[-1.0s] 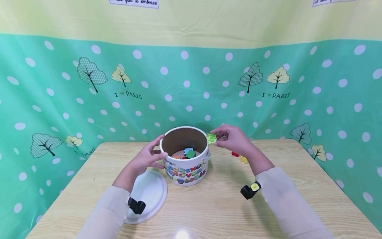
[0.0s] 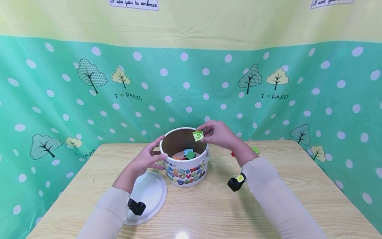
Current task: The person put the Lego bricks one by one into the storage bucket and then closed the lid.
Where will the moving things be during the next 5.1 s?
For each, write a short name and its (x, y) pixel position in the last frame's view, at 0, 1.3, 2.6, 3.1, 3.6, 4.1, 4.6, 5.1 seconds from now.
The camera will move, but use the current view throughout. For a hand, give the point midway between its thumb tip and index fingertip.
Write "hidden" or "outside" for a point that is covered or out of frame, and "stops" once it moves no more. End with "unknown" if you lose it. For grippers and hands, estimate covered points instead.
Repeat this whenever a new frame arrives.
lime green patterned brick: (198, 135) (182, 153) stops
right hand: (197, 136) (192, 134) (223, 141) (236, 146) (247, 153) (251, 157) (248, 158) (244, 157)

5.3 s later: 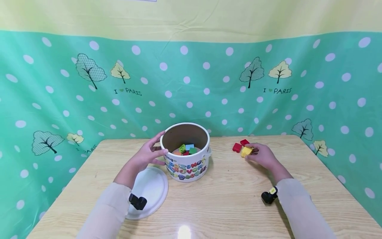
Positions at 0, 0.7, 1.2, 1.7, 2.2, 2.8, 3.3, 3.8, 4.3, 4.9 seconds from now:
yellow brick: (246, 152) (241, 148) (236, 140) (227, 134) (220, 132) (208, 132) (196, 135) (190, 151) hidden hidden
right hand: (245, 152) (240, 148) (235, 140) (226, 134) (218, 132) (205, 133) (193, 136) (190, 134) (199, 130) (222, 135)

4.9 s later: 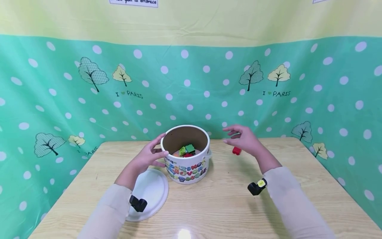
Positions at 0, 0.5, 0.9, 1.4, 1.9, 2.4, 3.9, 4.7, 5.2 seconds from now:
lime green flat brick: (255, 148) (255, 148) (255, 148) (255, 148) (255, 148) (256, 147) (256, 152) (249, 151) (243, 148)
right hand: (222, 136) (235, 140) (242, 142) (249, 144) (254, 146) (254, 148) (255, 154) (248, 153) (241, 150)

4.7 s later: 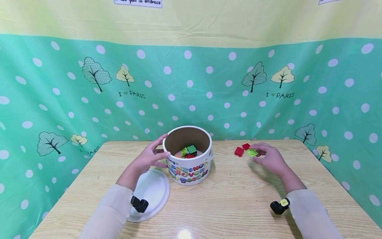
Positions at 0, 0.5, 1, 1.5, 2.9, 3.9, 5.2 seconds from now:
lime green flat brick: (252, 153) (246, 150) (237, 144) (222, 141) (197, 134) (192, 136) hidden
right hand: (250, 155) (243, 152) (233, 146) (219, 144) (193, 137) (187, 139) (224, 134)

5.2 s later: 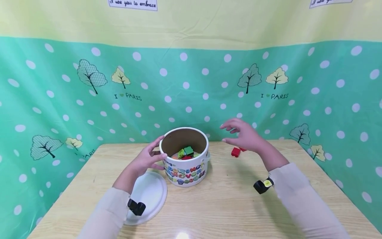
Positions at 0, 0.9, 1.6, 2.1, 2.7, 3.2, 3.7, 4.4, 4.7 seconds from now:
right hand: (220, 135) (237, 144) (239, 150) (237, 153) (236, 152) (235, 152) (236, 153) (233, 149) (231, 148)

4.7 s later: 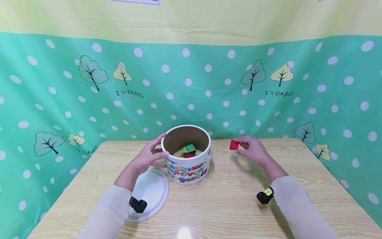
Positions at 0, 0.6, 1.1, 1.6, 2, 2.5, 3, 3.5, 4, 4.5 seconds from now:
red square brick: (234, 145) (229, 140) (222, 135) (212, 133) (204, 134) (196, 136) (188, 155) stops
right hand: (234, 146) (229, 142) (221, 137) (210, 135) (202, 136) (194, 137) (188, 136) (197, 132) (208, 131) (223, 135)

